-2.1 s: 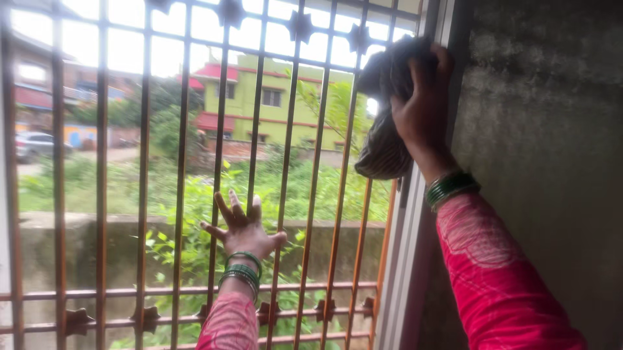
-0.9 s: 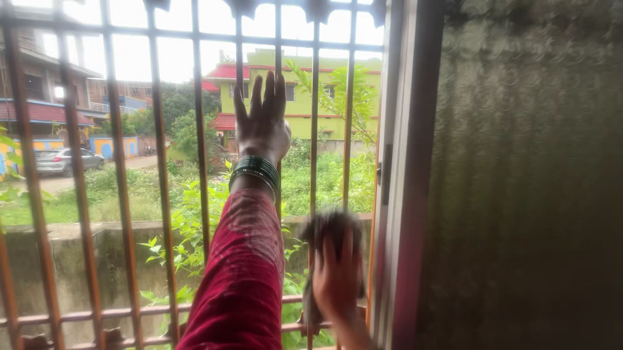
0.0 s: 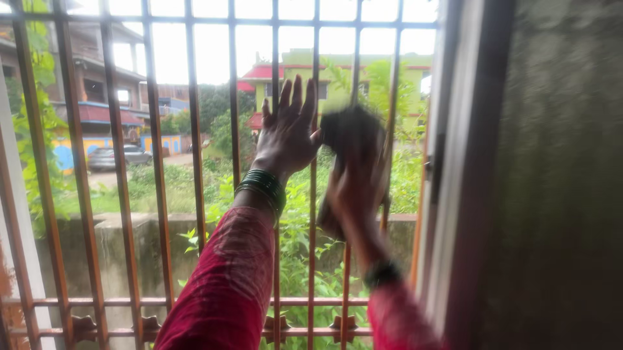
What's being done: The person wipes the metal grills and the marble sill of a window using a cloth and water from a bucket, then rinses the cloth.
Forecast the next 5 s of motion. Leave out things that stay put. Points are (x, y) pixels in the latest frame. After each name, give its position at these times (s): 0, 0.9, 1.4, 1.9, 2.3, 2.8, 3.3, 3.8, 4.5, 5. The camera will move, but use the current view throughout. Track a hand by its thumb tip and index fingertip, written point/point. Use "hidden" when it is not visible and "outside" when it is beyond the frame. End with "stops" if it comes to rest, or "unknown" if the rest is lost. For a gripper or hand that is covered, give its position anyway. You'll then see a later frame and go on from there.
grey striped cloth: (349, 156) (312, 73) (309, 310) (266, 77) (263, 271) (231, 74) (231, 253) (207, 124) (191, 311) (156, 73)
left hand: (327, 130)/(311, 78) (281, 127)/(277, 74) (234, 152)/(242, 113) (241, 152)/(241, 111) (193, 186)/(195, 144) (190, 193)/(192, 150) (154, 210)/(184, 162) (140, 229)/(150, 183) (136, 225)/(149, 179) (138, 230)/(145, 178)
right hand: (337, 166)/(351, 138) (299, 90)/(303, 57) (295, 331)/(290, 299) (270, 148)/(272, 114) (261, 267)/(263, 237) (239, 168)/(230, 133) (228, 252)/(213, 223) (208, 177)/(198, 154) (187, 320)/(173, 294) (160, 151)/(152, 125)

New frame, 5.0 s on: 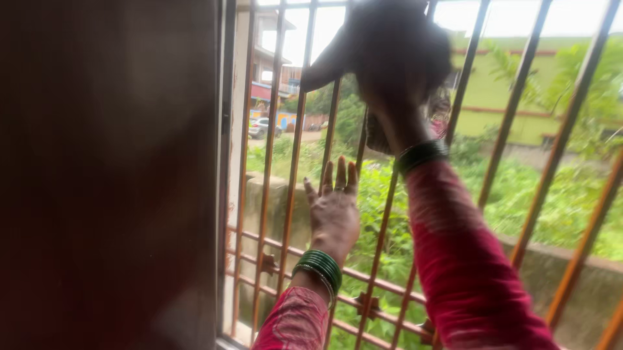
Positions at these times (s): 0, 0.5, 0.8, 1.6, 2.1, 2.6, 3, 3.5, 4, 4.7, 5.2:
grey striped cloth: (389, 60) (349, 275) (363, 194) (312, 274) (319, 65) (302, 247) (286, 84) (286, 178) (285, 256) (305, 270) (302, 289)
left hand: (337, 204)/(352, 159) (308, 225)/(314, 188) (292, 172)/(288, 119) (286, 171)/(276, 122) (274, 148)/(264, 108) (277, 162)/(266, 112) (292, 103)/(245, 73) (289, 110)/(249, 77) (310, 159)/(278, 116) (321, 159)/(297, 119) (306, 176)/(300, 145)
right hand: (370, 136)/(370, 110) (338, 274)/(332, 246) (353, 204)/(349, 181) (302, 280)/(288, 262) (291, 136)/(302, 114) (267, 258)/(267, 232) (269, 177)/(268, 160) (252, 190)/(253, 175) (234, 263)/(232, 247) (265, 263)/(262, 242) (277, 289)/(275, 274)

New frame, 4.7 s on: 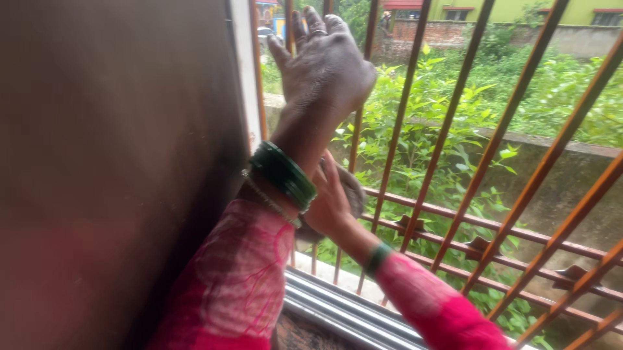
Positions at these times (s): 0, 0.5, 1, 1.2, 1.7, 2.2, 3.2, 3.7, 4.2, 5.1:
grey striped cloth: (343, 197) (340, 216) (366, 226) (384, 230) (413, 249) (448, 256) (512, 295) (543, 311) (567, 314) (613, 280)
left hand: (362, 65)/(323, 8) (341, 91)/(328, 48) (352, 111)/(333, 65) (407, 138)/(359, 71) (454, 145)/(367, 87) (452, 142)/(375, 89) (436, 194)/(400, 162) (430, 194)/(398, 164) (431, 196)/(398, 164) (421, 195)/(395, 167)
right hand: (299, 194)/(292, 172) (314, 218)/(310, 204) (337, 215)/(330, 201) (361, 209)/(355, 200) (392, 223)/(395, 201) (431, 233)/(437, 216) (492, 274)/(503, 267) (523, 294)/(542, 279) (553, 298)/(579, 286) (585, 282)/outside

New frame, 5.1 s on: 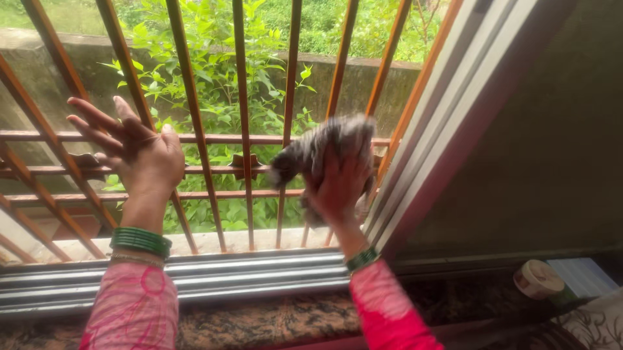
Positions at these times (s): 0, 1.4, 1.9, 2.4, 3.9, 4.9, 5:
grey striped cloth: (326, 160) (247, 224) (238, 235) (228, 252) (118, 238) (40, 262) (63, 273)
left hand: (163, 128)/(110, 99) (174, 170)/(133, 131) (170, 210)/(152, 185) (178, 279)/(129, 259) (179, 293)/(103, 277) (170, 296)/(112, 275) (177, 301)/(117, 285)
right hand: (313, 168)/(337, 139) (257, 232)/(246, 206) (242, 258)/(230, 244) (232, 261)/(216, 253) (105, 264)/(94, 259) (56, 284)/(31, 288) (77, 284)/(50, 285)

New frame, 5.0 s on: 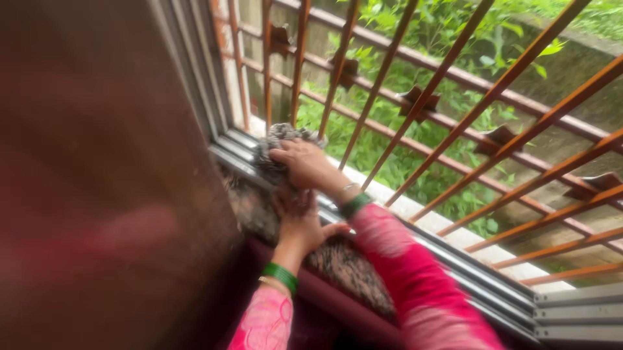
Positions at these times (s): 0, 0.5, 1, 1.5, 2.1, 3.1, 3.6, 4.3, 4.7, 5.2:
grey striped cloth: (282, 154) (254, 147) (383, 225) (461, 263) (444, 256) (499, 199) (458, 310) outside outside outside
left hand: (343, 228)/(306, 184) (319, 233)/(286, 205) (316, 233)/(295, 206) (322, 226)/(312, 198) (318, 229)/(310, 202) (318, 229)/(310, 203) (331, 240)/(302, 207) outside outside outside
right hand: (287, 168)/(271, 158) (242, 168)/(244, 134) (380, 249)/(381, 215) (449, 275)/(457, 249) (452, 274)/(456, 251) (474, 213)/(497, 204) (474, 325)/(485, 295) outside outside outside

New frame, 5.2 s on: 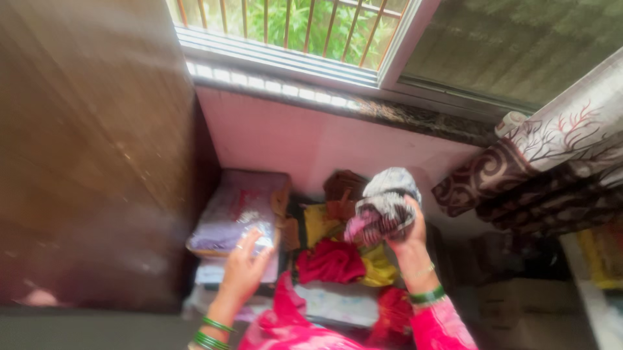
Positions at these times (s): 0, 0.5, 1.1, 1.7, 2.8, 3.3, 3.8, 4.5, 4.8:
grey striped cloth: (386, 206) (418, 116) hidden hidden hidden hidden hidden hidden hidden
left hand: (267, 250)/(259, 233) (257, 279)/(245, 262) outside outside unknown
right hand: (405, 196)/(391, 191) (432, 87)/(409, 88) (197, 333)/(189, 320) outside unknown

